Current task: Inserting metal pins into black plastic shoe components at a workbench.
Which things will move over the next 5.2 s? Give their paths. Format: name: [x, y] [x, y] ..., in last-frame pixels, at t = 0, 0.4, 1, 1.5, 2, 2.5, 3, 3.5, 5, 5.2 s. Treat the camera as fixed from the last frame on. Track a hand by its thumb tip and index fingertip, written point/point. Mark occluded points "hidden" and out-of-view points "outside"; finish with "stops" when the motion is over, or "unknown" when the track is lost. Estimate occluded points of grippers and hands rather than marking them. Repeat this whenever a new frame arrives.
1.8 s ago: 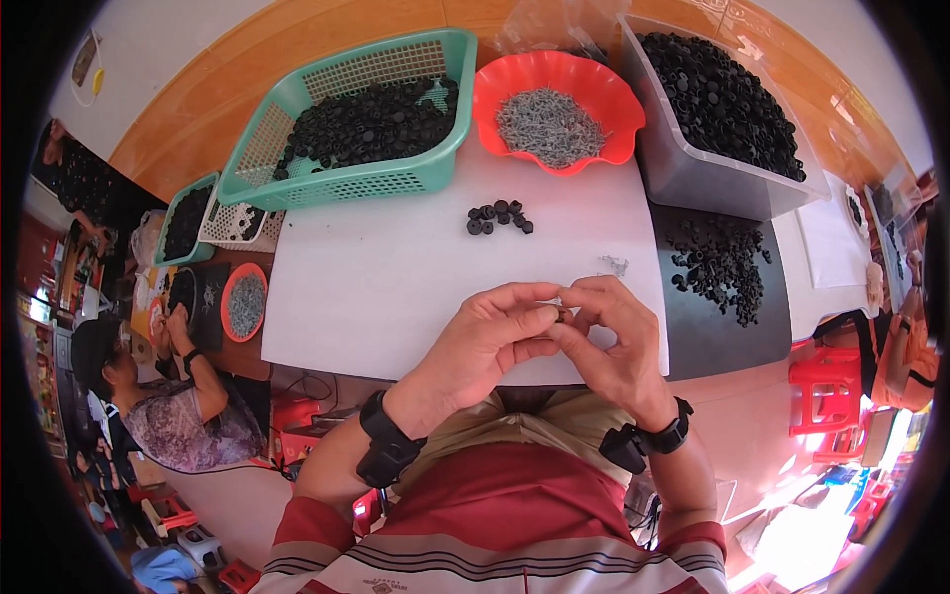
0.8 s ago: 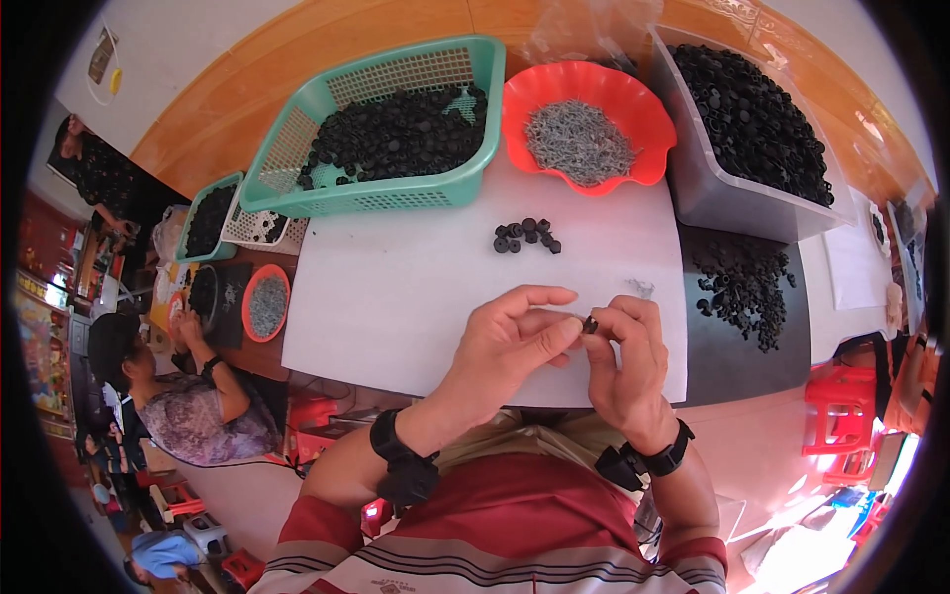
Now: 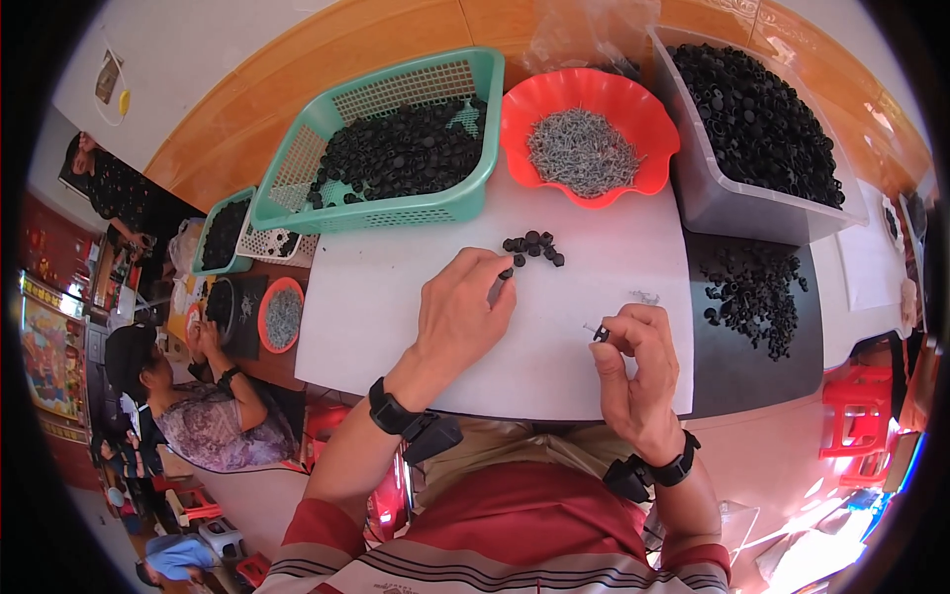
small black plastic insert: hidden hidden [603, 330] [599, 331] [589, 337] [564, 344] [565, 344] [569, 347] stops
round black plastic cap: [506, 273] [504, 271] [515, 273] [528, 307] [539, 323] [547, 337] [551, 340] [556, 343] [567, 348] [567, 347]
left hand: [506, 284]/[509, 263] [501, 281]/[506, 263] [503, 284]/[515, 265] [523, 321]/[531, 297] [518, 322]/[537, 303] [525, 335]/[543, 315] [529, 337]/[549, 319] [532, 340]/[552, 322] [548, 350]/[566, 330] [548, 350]/[566, 330]

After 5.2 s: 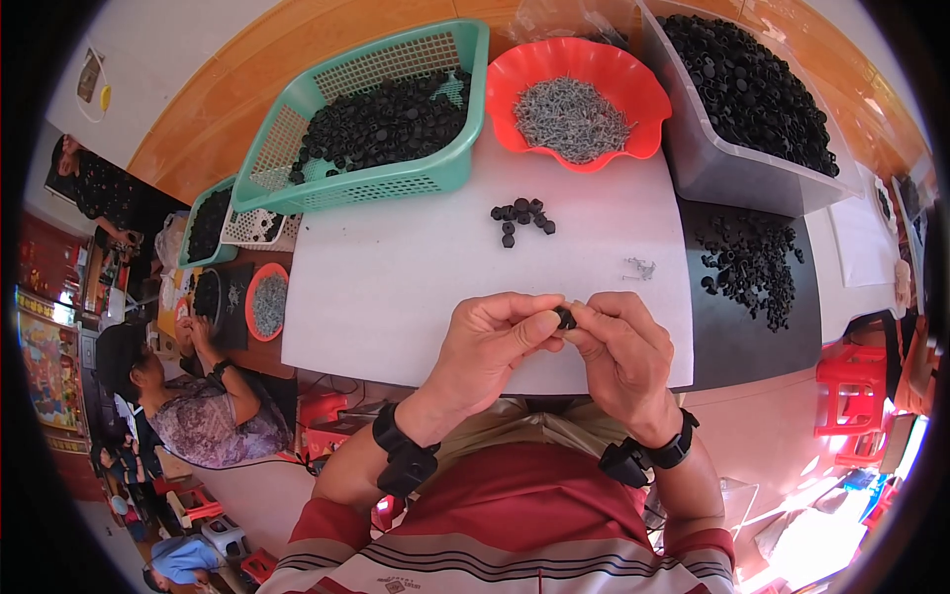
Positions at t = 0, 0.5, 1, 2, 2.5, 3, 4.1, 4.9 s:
round black plastic cap: [563, 316] [560, 320] [564, 325] [475, 264] hidden hidden hidden hidden
round black plastic cap: hidden hidden hidden hidden hidden hidden [533, 240] [541, 308]
left hand: [542, 320]/[560, 299] [546, 323]/[562, 301] [550, 333]/[565, 312] [473, 278]/[470, 259] [379, 114]/[372, 103] [511, 215]/[521, 195] [528, 250]/[538, 233] [534, 319]/[546, 299]
right hand: [569, 330]/[573, 306] [568, 335]/[572, 310] [572, 337]/[575, 315] [574, 338]/[585, 326] [631, 311]/[637, 305] [636, 315]/[643, 307] [646, 336]/[654, 330] [657, 293]/[652, 278]

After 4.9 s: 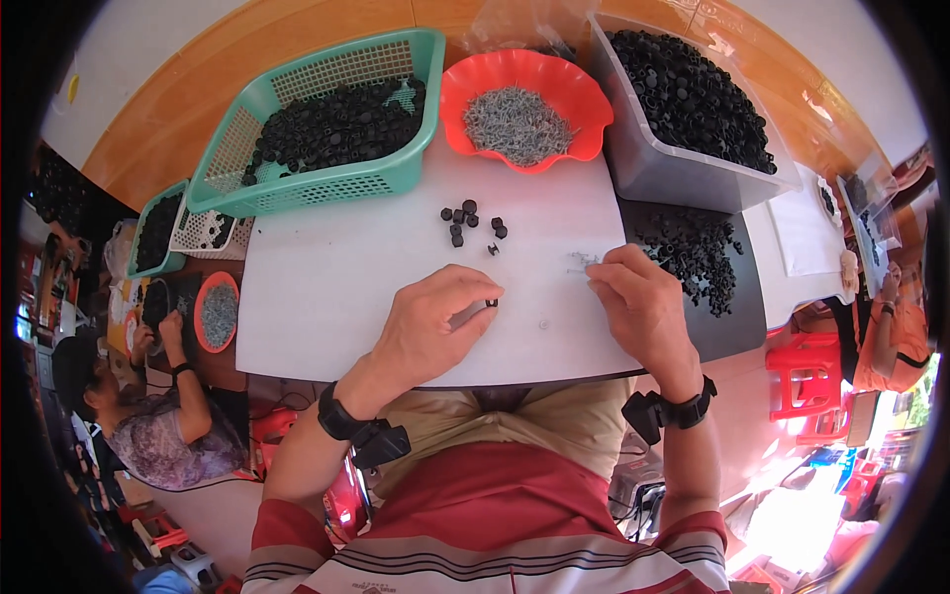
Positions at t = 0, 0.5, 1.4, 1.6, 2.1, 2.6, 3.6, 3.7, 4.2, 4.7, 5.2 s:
round black plastic cap: [491, 303] [501, 315] [509, 314] [491, 289] stops
small black plastic insert: [493, 249] [493, 249] [493, 249] [493, 249] [492, 252] [528, 278] [550, 320] [551, 320] [547, 323] [551, 322] [549, 315]
thin metal pin: hidden hidden [534, 318] [541, 315] [546, 326] [556, 301] [557, 318] [557, 317] hidden hidden hidden
left hand: [484, 314]/[496, 294] [500, 325]/[510, 302] [503, 332]/[507, 309] [485, 302]/[484, 285] [491, 263]/[489, 246] [518, 292]/[522, 266] [539, 330]/[543, 312] [539, 330]/[544, 313] [536, 333]/[539, 318] [534, 320]/[542, 306] [526, 314]/[534, 298]
right hand: [602, 285]/[596, 270] [589, 285]/[580, 275] [538, 331]/[536, 315] [545, 328]/[544, 315] [548, 339]/[549, 324] [556, 320]/[559, 298] [559, 325]/[556, 311] [558, 327]/[555, 313] [541, 343]/[548, 306] [537, 336]/[546, 298] [540, 329]/[555, 300]

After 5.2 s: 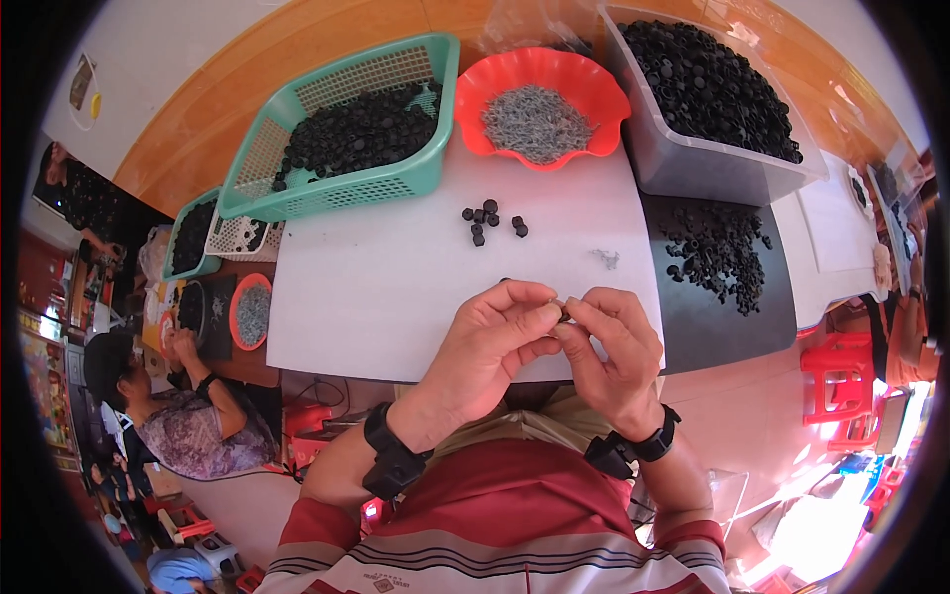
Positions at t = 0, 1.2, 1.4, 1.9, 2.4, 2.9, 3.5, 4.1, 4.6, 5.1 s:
round black plastic cap: [505, 279] [516, 294] [513, 292] [519, 296] [523, 297] [531, 303] [542, 306] [547, 305] [549, 303] [554, 312]
small black plastic insert: [564, 313] [587, 308] [581, 307] [574, 308] [551, 311] [543, 310] [549, 311] [553, 309] [555, 308] [558, 317]
thin metal pin: hidden [575, 304] [569, 303] [562, 304] [540, 307] hidden hidden hidden hidden hidden
left hand: [542, 312]/[551, 296] [514, 307]/[519, 278] [516, 308]/[518, 280] [508, 292]/[518, 285] [504, 296]/[509, 286] [513, 301]/[520, 290] [522, 304]/[538, 294] [527, 305]/[538, 300] [533, 308]/[541, 302] [543, 320]/[553, 310]
right hand: [557, 327]/[570, 298] [579, 321]/[589, 297] [574, 319]/[584, 295] [567, 321]/[574, 297] [549, 323]/[557, 298] [545, 323]/[548, 296] [549, 320]/[554, 295] [552, 318]/[558, 291] [556, 319]/[558, 290] [557, 325]/[566, 307]

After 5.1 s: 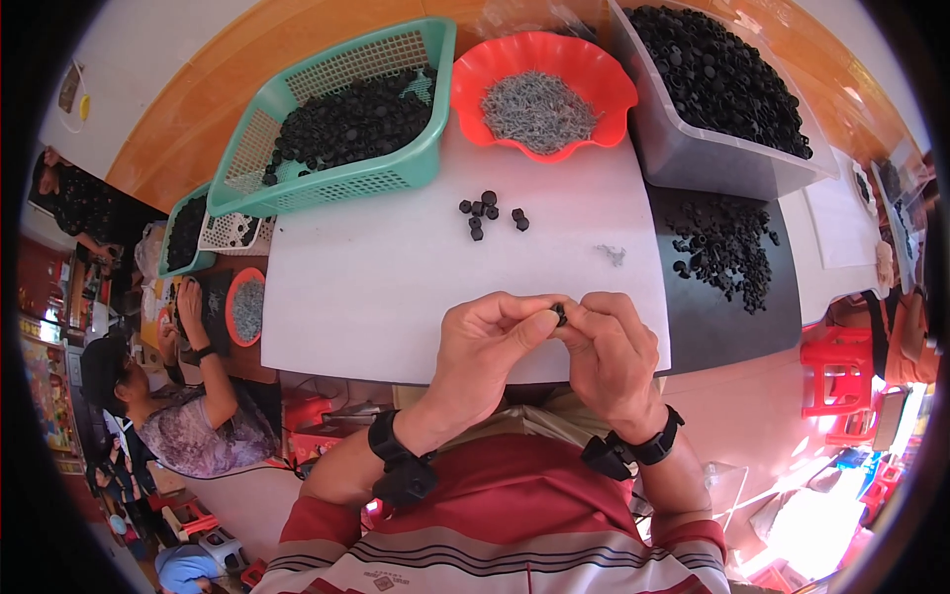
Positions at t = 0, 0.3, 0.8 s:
round black plastic cap: [558, 313] [556, 313] [489, 264]
left hand: [546, 320]/[557, 308] [543, 319]/[553, 306] [482, 281]/[483, 263]
right hand: [560, 323]/[571, 306] [555, 325]/[566, 303] [531, 342]/[539, 303]

